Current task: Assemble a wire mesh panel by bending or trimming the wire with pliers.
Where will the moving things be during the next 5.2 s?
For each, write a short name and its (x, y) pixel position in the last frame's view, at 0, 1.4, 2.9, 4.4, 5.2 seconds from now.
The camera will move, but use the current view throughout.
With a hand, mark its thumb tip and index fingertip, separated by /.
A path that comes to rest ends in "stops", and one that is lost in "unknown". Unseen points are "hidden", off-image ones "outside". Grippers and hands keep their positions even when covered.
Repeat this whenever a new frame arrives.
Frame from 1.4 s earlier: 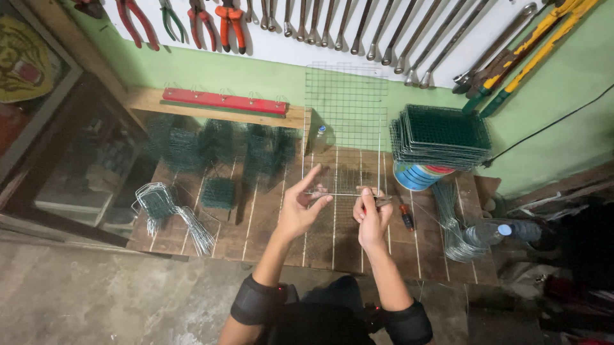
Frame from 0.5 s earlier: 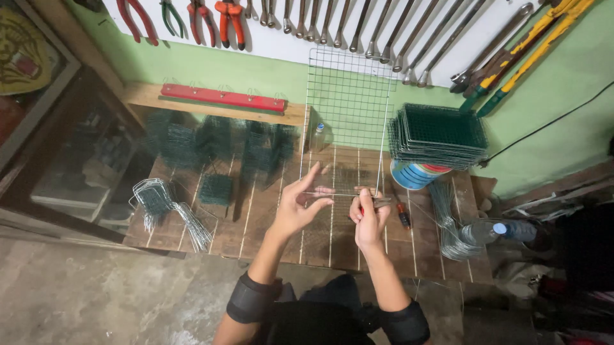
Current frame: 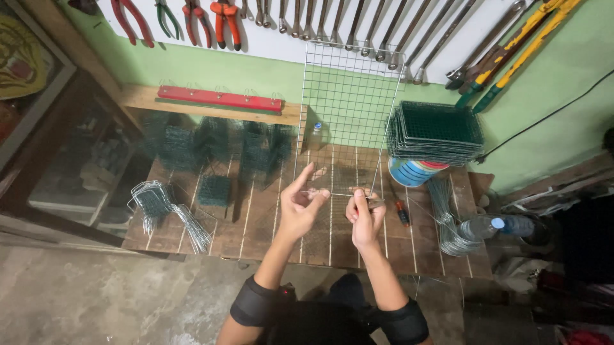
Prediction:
wire mesh panel with silver wire frame: (345, 123) (345, 128) (361, 129) (380, 137) (380, 139)
red-handled pliers: (371, 204) (363, 207) (378, 209) (400, 216) (397, 218)
left hand: (326, 194)/(312, 163) (323, 196)/(305, 164) (346, 199)/(324, 162) (365, 216)/(355, 175) (372, 217)/(364, 178)
right hand: (360, 190)/(351, 192) (350, 198)/(344, 207) (364, 201)/(359, 206) (387, 208)/(381, 213) (382, 210)/(386, 228)

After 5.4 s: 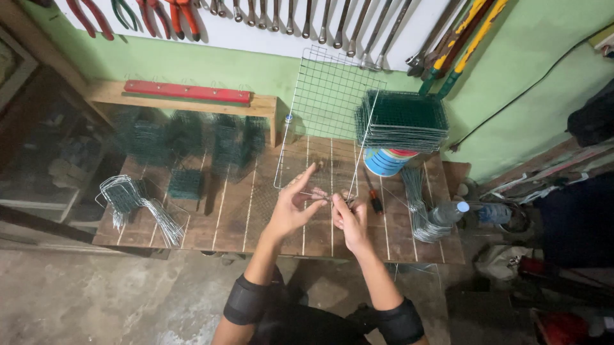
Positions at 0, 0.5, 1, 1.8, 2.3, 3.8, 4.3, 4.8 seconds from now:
wire mesh panel with silver wire frame: (329, 125) (328, 126) (317, 127) (324, 130) (326, 134) (315, 130) (329, 146) (351, 194)
red-handled pliers: (350, 203) (360, 204) (354, 208) (364, 205) (366, 210) (363, 213) (358, 214) (355, 215)
left hand: (323, 204)/(315, 165) (332, 207)/(319, 167) (326, 199)/(305, 166) (327, 203)/(313, 172) (330, 210)/(317, 179) (325, 206)/(323, 193) (322, 212)/(325, 210) (321, 219)/(330, 219)
right hand: (336, 196)/(340, 214) (346, 199)/(346, 208) (336, 205)/(333, 202) (337, 216)/(341, 199) (341, 218)/(344, 204) (342, 209)/(347, 220) (343, 207)/(348, 211) (343, 207)/(347, 208)

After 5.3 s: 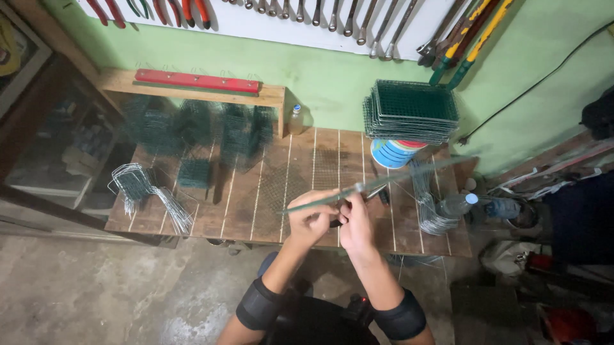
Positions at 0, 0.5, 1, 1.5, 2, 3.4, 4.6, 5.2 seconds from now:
wire mesh panel with silver wire frame: (363, 186) (305, 105) (304, 109) (316, 117) (320, 116) (312, 110) (328, 123) (328, 117)
red-handled pliers: (361, 201) (359, 195) (353, 194) (364, 193) (355, 199) (343, 197) (353, 167) (349, 164)
left hand: (329, 206)/(334, 207) (323, 181)/(321, 169) (320, 179)/(315, 161) (337, 194)/(328, 162) (334, 193)/(326, 164) (319, 189)/(318, 172) (271, 156)/(267, 142) (281, 170)/(281, 141)
right hand: (348, 192)/(354, 194) (343, 189)/(343, 190) (338, 185)/(338, 185) (350, 184)/(355, 196) (345, 187)/(343, 189) (330, 193)/(326, 195) (339, 159)/(335, 157) (344, 151)/(342, 151)

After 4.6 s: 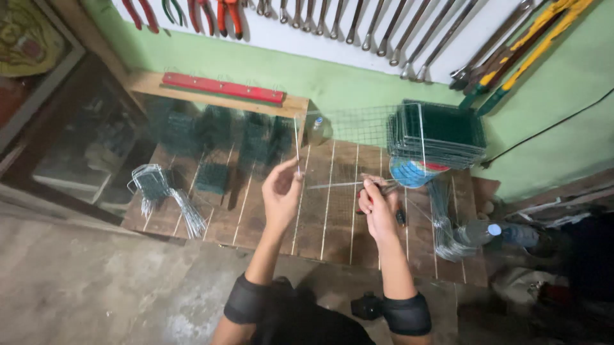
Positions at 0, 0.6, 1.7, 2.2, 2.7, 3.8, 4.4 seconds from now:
wire mesh panel with silver wire frame: (360, 146) (361, 141) (373, 134) (364, 139) (359, 141) (359, 144) (349, 142)
red-handled pliers: (381, 191) (378, 188) (375, 187) (360, 194) (360, 196) (354, 196) (354, 196)
left hand: (300, 175)/(297, 160) (311, 190)/(313, 161) (307, 159)/(303, 150) (308, 166)/(290, 149) (287, 166)/(287, 156) (300, 170)/(287, 156) (313, 186)/(311, 157)
right hand: (367, 182)/(363, 179) (373, 175)/(371, 174) (365, 176)/(361, 184) (351, 181)/(345, 185) (350, 181)/(347, 187) (345, 184)/(344, 191) (345, 181)/(339, 187)

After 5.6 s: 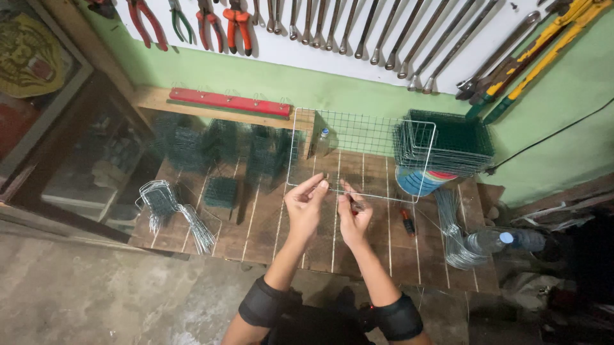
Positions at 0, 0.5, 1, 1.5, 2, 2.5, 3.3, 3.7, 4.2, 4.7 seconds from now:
wire mesh panel with silver wire frame: (359, 153) (361, 150) (358, 153) (362, 151) (359, 152) (354, 149) (320, 142) (289, 154) (285, 152) (287, 148)
red-handled pliers: (356, 205) (356, 202) (353, 202) (355, 197) (358, 200) (356, 198) (373, 195) (363, 196) stops
right hand: (342, 197)/(343, 187) (348, 187)/(345, 195) (342, 188)/(342, 192) (343, 186)/(344, 187) (349, 186)/(348, 191) (346, 184)/(346, 188) (363, 183)/(364, 189) (347, 190)/(364, 168) (343, 193)/(348, 185) (345, 190)/(351, 193)

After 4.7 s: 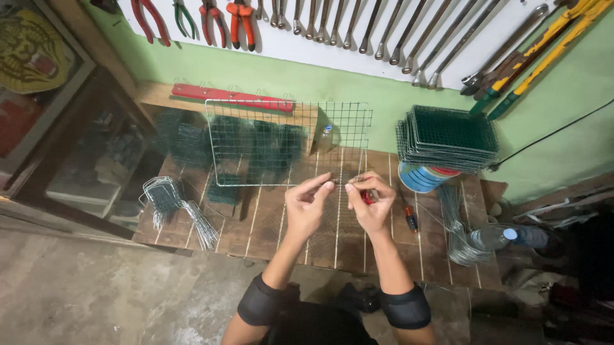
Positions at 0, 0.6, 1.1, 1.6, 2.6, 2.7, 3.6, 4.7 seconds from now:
wire mesh panel with silver wire frame: (290, 144) (290, 146) (290, 149) (289, 146) (286, 145) (289, 144) (299, 139) (331, 139)
red-handled pliers: (368, 196) (371, 184) (363, 185) (358, 184) (364, 187) (365, 187) (367, 187) (372, 197)
left hand: (330, 186)/(330, 175) (335, 185)/(333, 172) (338, 184)/(334, 175) (331, 187)/(328, 175) (331, 184)/(328, 172) (332, 184)/(330, 172) (331, 184)/(328, 160) (326, 184)/(326, 160)
right hand: (348, 187)/(354, 189) (352, 181)/(368, 161) (345, 184)/(359, 169) (340, 184)/(357, 168) (345, 183)/(363, 175) (346, 181)/(363, 176) (352, 184)/(368, 169) (354, 186)/(358, 180)

